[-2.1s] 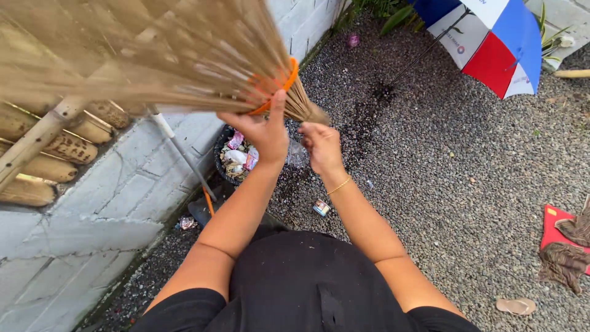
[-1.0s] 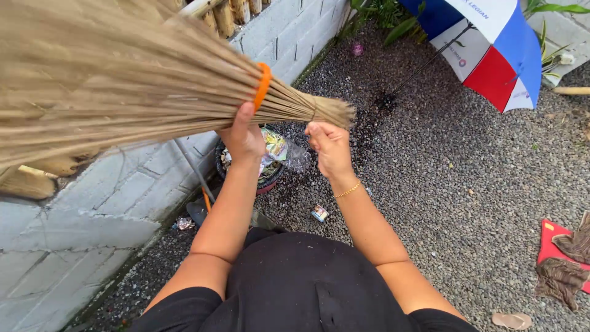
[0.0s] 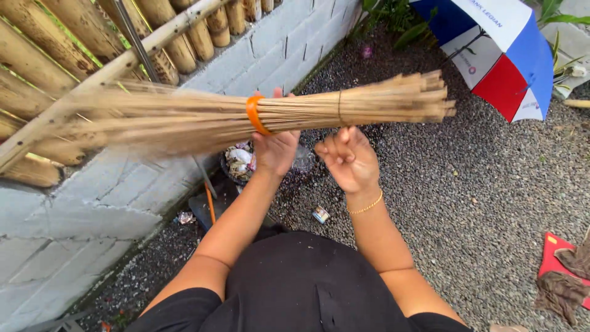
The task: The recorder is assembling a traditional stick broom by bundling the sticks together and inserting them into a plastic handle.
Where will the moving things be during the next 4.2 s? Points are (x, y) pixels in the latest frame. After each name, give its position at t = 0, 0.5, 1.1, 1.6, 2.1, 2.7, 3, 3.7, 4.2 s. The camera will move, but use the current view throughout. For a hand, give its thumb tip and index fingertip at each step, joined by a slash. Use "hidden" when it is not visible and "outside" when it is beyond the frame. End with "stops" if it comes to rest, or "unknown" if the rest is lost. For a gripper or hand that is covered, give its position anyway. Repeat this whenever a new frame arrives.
bundle of broom sticks with orange ring: (256, 114) (266, 81) (349, 154) (311, 145) (280, 105) (328, 97) (359, 110) (329, 116) (341, 121)
left hand: (253, 130)/(258, 90) (285, 92)/(246, 75) (374, 203)/(389, 200) (288, 142)/(349, 152) (276, 93)/(278, 97) (340, 120)/(272, 100) (346, 142)/(348, 116) (333, 141)/(346, 141) (288, 129)/(288, 114)
right hand: (352, 124)/(346, 138) (322, 131)/(319, 136) (330, 133)/(328, 139) (346, 143)/(345, 152) (353, 144)/(344, 152) (321, 151)/(317, 159) (319, 161)/(315, 169) (325, 176)/(340, 164) (311, 178)/(313, 158)

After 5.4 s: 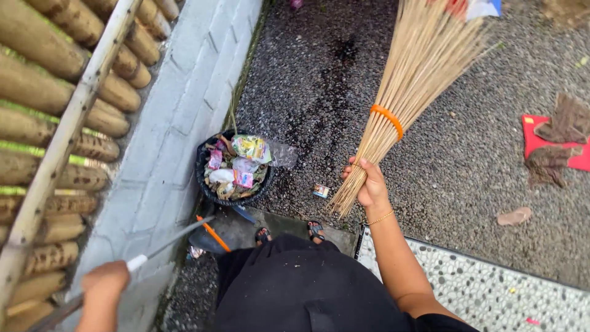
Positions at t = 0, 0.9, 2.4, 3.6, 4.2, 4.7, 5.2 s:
bundle of broom sticks with orange ring: (389, 120) (315, 157) (307, 189) (310, 196) (303, 105) (356, 142) (323, 118)
orange plastic broom handle: (218, 238) (218, 238) (219, 233) (227, 278) (282, 211) (366, 210) (357, 177)
long gray and black pole with white band: (136, 263) (101, 260) (159, 225) stops
left hand: (122, 277)/(120, 274) (162, 236)/(161, 234) (212, 225)/(195, 239) (222, 257)/(223, 262) (302, 167)/(302, 149) (372, 188)/(365, 185) (367, 156)/(362, 156)
right hand: (361, 159)/(356, 158) (320, 192)/(319, 189) (307, 201)/(301, 204) (307, 208)/(300, 211) (312, 162)/(310, 138) (387, 191)/(378, 162) (350, 175)/(337, 177)

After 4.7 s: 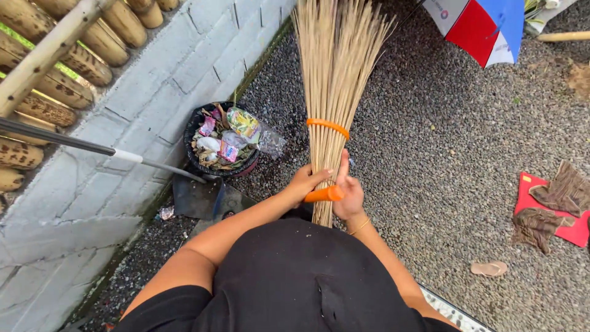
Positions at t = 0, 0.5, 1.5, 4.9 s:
bundle of broom sticks with orange ring: (328, 125) (305, 99) (256, 25) hidden
orange plastic broom handle: (324, 195) (331, 171) (419, 224) (476, 212)
left hand: (332, 171)/(329, 171) (332, 135)/(331, 140) (279, 27)/(289, 30) unknown
right hand: (345, 176)/(345, 151) (323, 165)/(311, 164) (459, 271)/(468, 271) (478, 261)/(500, 270)

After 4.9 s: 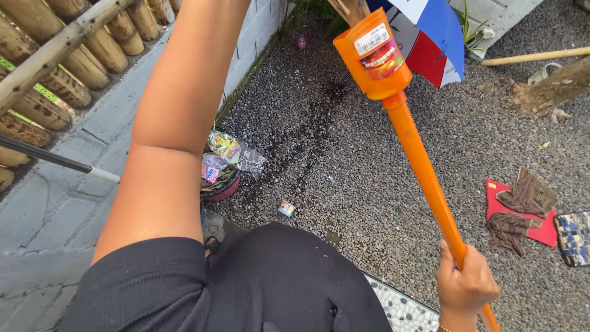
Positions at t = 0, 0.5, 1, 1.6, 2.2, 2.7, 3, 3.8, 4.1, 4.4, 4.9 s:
bundle of broom sticks with orange ring: hidden hidden (352, 17) (268, 1) (211, 10) (258, 7) (333, 12) (253, 1) (222, 13) (232, 18) (317, 26)
orange plastic broom handle: (433, 194) (448, 192) (386, 192) (358, 196) (347, 205) (352, 210) (352, 197) (364, 211) (354, 213) (356, 218) (342, 204)
right hand: (443, 242)/(463, 249) (496, 277)/(514, 263) (381, 230)/(394, 196) (360, 197)/(355, 185) (344, 214)/(346, 204) (349, 219)/(348, 208) (346, 205)/(346, 201) (352, 210)/(365, 198) (345, 216)/(353, 201) (348, 220)/(355, 207) (334, 208)/(335, 194)

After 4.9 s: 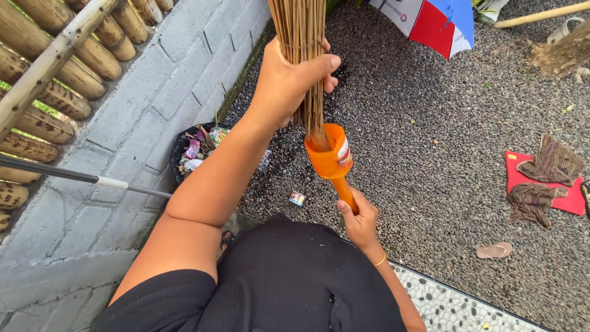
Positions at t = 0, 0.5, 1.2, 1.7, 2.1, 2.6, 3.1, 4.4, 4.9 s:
bundle of broom sticks with orange ring: (298, 17) (243, 11) (294, 19) (264, 28) (250, 27) (236, 22) (219, 23) (247, 27) (205, 28)
orange plastic broom handle: (348, 198) (359, 195) (343, 184) (346, 186) (345, 193) (346, 192) (347, 190) (344, 200) (349, 194)
left hand: (338, 62)/(326, 49) (302, 39)/(295, 38) (345, 93)/(341, 91) (334, 85)/(324, 83) (321, 87)/(311, 81) (319, 98)/(306, 88) (320, 102)/(306, 93) (344, 143)/(335, 144) (332, 161)/(337, 139)
right hand: (341, 203)/(340, 188) (345, 192)/(356, 177) (325, 179)/(350, 155) (333, 184)/(347, 162) (322, 200)/(348, 163) (321, 198)/(342, 162) (321, 197)/(347, 155) (343, 203)/(331, 182) (330, 197)/(352, 167)

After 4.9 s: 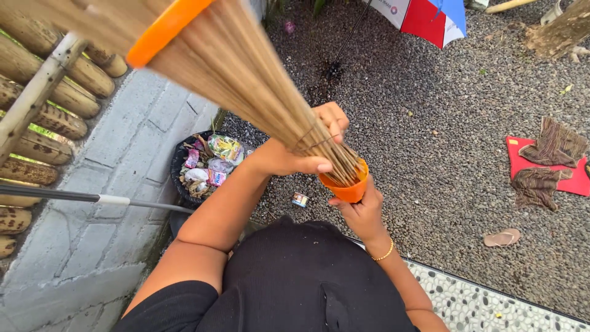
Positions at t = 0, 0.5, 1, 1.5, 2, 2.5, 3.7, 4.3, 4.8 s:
bundle of broom sticks with orange ring: (194, 41) (106, 71) (60, 154) (213, 36) (467, 148) (505, 268) (522, 322) (527, 318) outside
orange plastic broom handle: (352, 196) (346, 200) (347, 203) (360, 205) (394, 244) (412, 291) (442, 313) (438, 308) (457, 321)
left hand: (333, 167)/(336, 143) (305, 174)/(297, 159) (302, 177)/(288, 163) (347, 167)/(341, 154) (450, 247)/(452, 239) (453, 315)/(466, 307) outside (476, 331)/(490, 331) outside
right hand: (333, 200)/(353, 168) (342, 210)/(337, 172) (356, 198)/(336, 168) (367, 210)/(354, 180) (382, 232)/(397, 229) (412, 283)/(420, 281) (448, 301)/(473, 317) outside outside

